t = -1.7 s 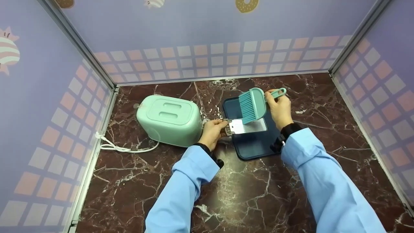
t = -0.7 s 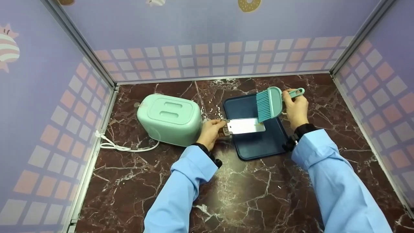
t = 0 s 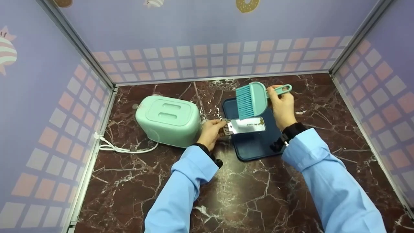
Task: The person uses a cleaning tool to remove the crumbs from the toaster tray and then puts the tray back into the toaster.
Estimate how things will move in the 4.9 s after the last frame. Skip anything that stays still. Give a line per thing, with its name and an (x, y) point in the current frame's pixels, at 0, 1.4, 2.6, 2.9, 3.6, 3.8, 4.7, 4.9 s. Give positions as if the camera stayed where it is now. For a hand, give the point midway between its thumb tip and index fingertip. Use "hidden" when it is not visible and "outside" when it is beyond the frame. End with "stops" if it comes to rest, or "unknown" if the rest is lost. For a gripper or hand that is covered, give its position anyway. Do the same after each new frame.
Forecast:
teal hand brush: (256, 99) (255, 108) (272, 103) (263, 102) (245, 110) (245, 111) (261, 113) (266, 113)
right hand: (265, 86) (263, 94) (280, 90) (272, 89) (252, 96) (252, 98) (268, 99) (272, 99)

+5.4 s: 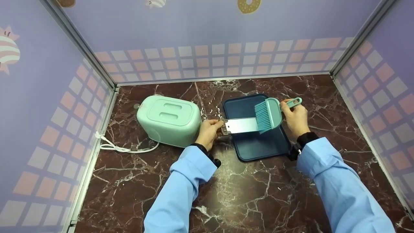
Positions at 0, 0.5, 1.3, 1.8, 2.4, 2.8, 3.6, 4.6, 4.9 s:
teal hand brush: (272, 113) (276, 109) (273, 100) (270, 103) (269, 111) (271, 109) (267, 106) (251, 106) (246, 106)
right hand: (279, 99) (284, 96) (281, 91) (276, 94) (274, 100) (277, 99) (274, 96) (259, 96) (254, 96)

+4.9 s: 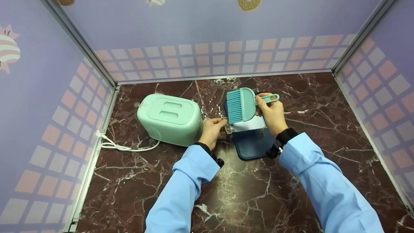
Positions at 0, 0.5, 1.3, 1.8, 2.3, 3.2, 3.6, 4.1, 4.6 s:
teal hand brush: (246, 104) (251, 105) (271, 104) (276, 102) (275, 98) (247, 105) (244, 107) (250, 108) (260, 108)
right hand: (254, 94) (259, 95) (277, 94) (283, 92) (283, 89) (254, 93) (252, 95) (257, 96) (267, 96)

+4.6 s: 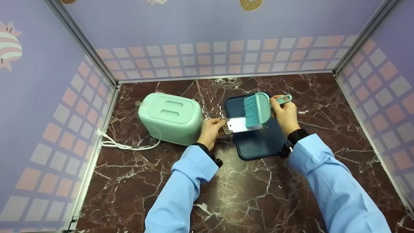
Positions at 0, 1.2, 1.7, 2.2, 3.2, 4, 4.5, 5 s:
teal hand brush: (261, 108) (275, 102) (255, 104) (245, 112) (263, 113) (274, 113) (279, 108) (274, 100)
right hand: (268, 96) (282, 91) (263, 91) (253, 98) (270, 100) (281, 100) (286, 96) (281, 92)

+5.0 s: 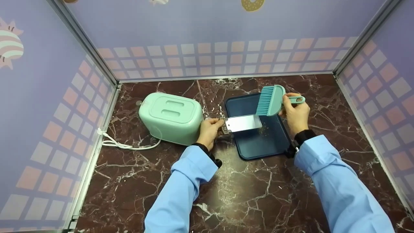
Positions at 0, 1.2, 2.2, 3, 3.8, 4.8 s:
teal hand brush: (274, 100) (269, 110) (275, 111) (256, 103) (247, 104) (268, 105)
right hand: (282, 93) (275, 99) (282, 98) (264, 92) (254, 93) (275, 94)

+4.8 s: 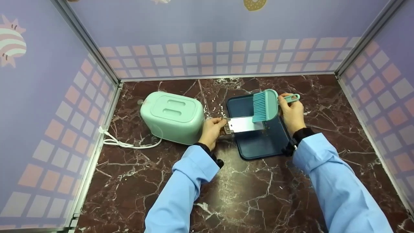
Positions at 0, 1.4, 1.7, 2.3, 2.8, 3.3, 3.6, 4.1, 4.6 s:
teal hand brush: (269, 105) (277, 98) (263, 100) (247, 106) (251, 110) (263, 111) (268, 111) (276, 110) (275, 106)
right hand: (276, 94) (285, 89) (271, 89) (256, 94) (259, 98) (270, 98) (275, 98) (282, 97) (282, 94)

